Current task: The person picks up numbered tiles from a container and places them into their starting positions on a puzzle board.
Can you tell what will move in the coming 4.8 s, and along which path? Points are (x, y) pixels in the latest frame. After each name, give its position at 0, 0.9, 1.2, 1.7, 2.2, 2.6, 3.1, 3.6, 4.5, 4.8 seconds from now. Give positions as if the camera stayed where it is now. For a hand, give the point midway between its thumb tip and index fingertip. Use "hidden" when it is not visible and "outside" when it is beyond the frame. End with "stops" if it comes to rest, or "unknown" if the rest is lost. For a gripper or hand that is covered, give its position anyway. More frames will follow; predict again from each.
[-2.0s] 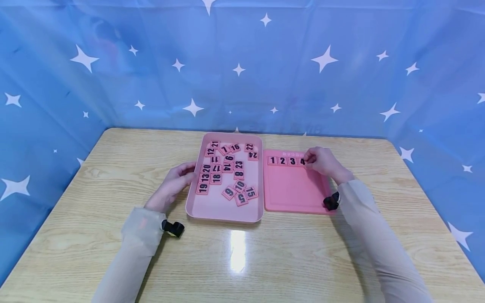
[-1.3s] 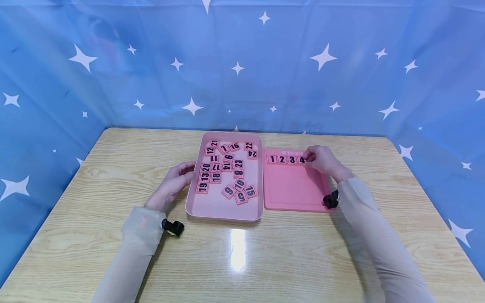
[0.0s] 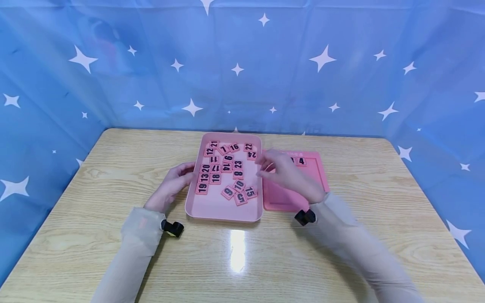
pink number 5 tile: (240, 199) (241, 198) (241, 198) (240, 199) (255, 179) (282, 171) (308, 176) stops
right hand: (263, 170) (244, 200) (245, 201) (246, 201) (260, 183) (290, 174) (315, 179) stops

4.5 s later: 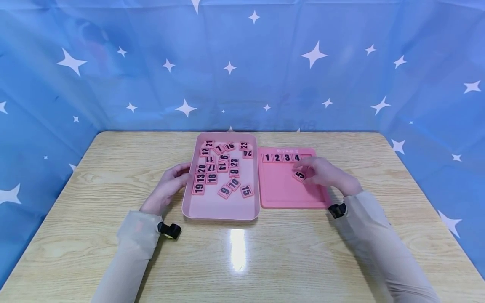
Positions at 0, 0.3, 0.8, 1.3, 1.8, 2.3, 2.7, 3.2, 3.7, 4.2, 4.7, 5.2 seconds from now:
pink number 5 tile: (300, 176) (302, 175) (310, 169) (308, 163) (307, 158) stops
pink number 6 tile: (225, 191) (225, 191) (225, 191) (225, 191) (225, 191) (225, 191) (225, 191) (225, 191) (225, 192) (227, 203) (226, 200) (249, 170)
right hand: (306, 176) (308, 175) (316, 170) (317, 164) (317, 158) (303, 153) (254, 164) (226, 190) (228, 194) (229, 195) (232, 202) (252, 175)

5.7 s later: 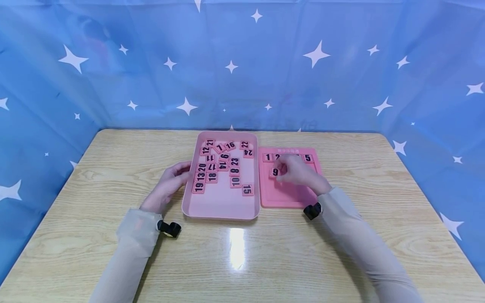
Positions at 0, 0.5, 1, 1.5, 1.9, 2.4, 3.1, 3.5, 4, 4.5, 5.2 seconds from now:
pink number 6 tile: (275, 173) (275, 173) (273, 172) (269, 168) stops
right hand: (283, 175) (279, 175) (282, 175) (278, 173) (279, 171) (274, 160) (231, 143) (226, 142) (226, 145) (225, 148) (229, 148)

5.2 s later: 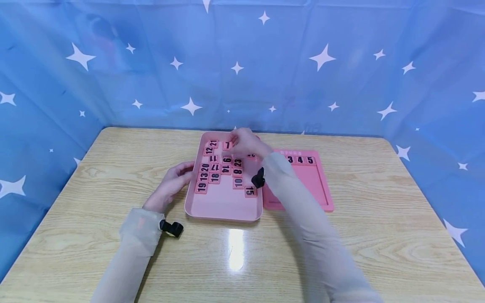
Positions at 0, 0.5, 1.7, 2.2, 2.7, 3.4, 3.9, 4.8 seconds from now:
pink number 7 tile: (227, 146) (259, 145) (281, 168) stops
pink number 8 tile: (238, 173) (238, 173) (238, 173) (238, 173) (238, 173) (238, 171) (238, 171) (268, 163)
right hand: (232, 149) (266, 147) (292, 169) (291, 170) (265, 160) (243, 171) (242, 173) (276, 165)

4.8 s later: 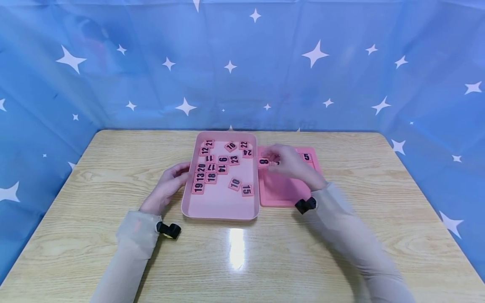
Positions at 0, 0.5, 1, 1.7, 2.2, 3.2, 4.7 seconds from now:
pink number 8 tile: (264, 162) (285, 167) (292, 176) (292, 175) (291, 168) stops
right hand: (271, 163) (294, 169) (300, 178) (298, 177) (298, 170) (295, 163) (226, 159)

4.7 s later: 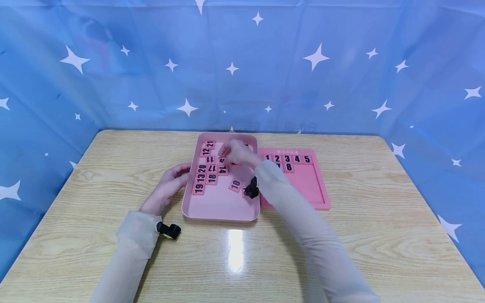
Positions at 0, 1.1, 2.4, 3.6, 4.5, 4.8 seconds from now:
pink number 9 tile: (223, 160) (223, 158) (282, 160) (296, 179) (301, 176) (303, 174)
right hand: (227, 160) (228, 160) (290, 162) (301, 179) (310, 179) (313, 177)

